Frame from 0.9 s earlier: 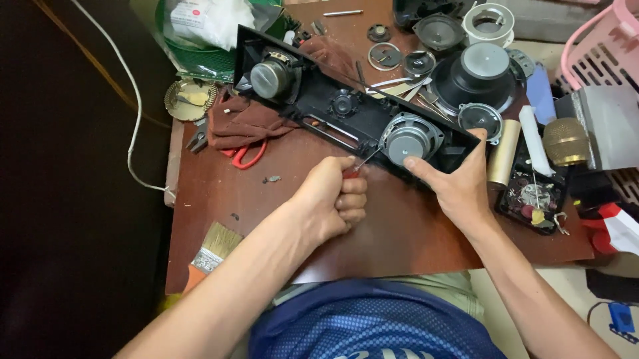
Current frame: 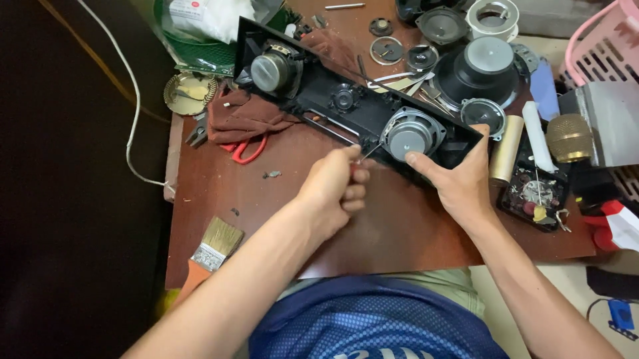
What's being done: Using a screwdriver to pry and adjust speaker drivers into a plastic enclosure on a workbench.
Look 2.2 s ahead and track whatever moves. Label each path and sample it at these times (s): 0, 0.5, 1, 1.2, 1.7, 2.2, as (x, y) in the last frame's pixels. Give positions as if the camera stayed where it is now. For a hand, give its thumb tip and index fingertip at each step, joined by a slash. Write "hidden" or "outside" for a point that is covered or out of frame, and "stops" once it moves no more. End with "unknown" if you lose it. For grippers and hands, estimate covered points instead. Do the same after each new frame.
red-handled screwdriver: (359, 163) (373, 148) (380, 146) (374, 148) (352, 143) (356, 132)
left hand: (358, 149)/(369, 164) (362, 155)/(358, 165) (363, 168)/(358, 169) (367, 161)/(352, 162) (347, 155)/(343, 161) (350, 145)/(349, 137)
right hand: (408, 154)/(457, 132) (408, 154)/(456, 131) (408, 154)/(458, 131) (409, 151)/(477, 112) (405, 154)/(444, 110) (403, 150)/(442, 112)

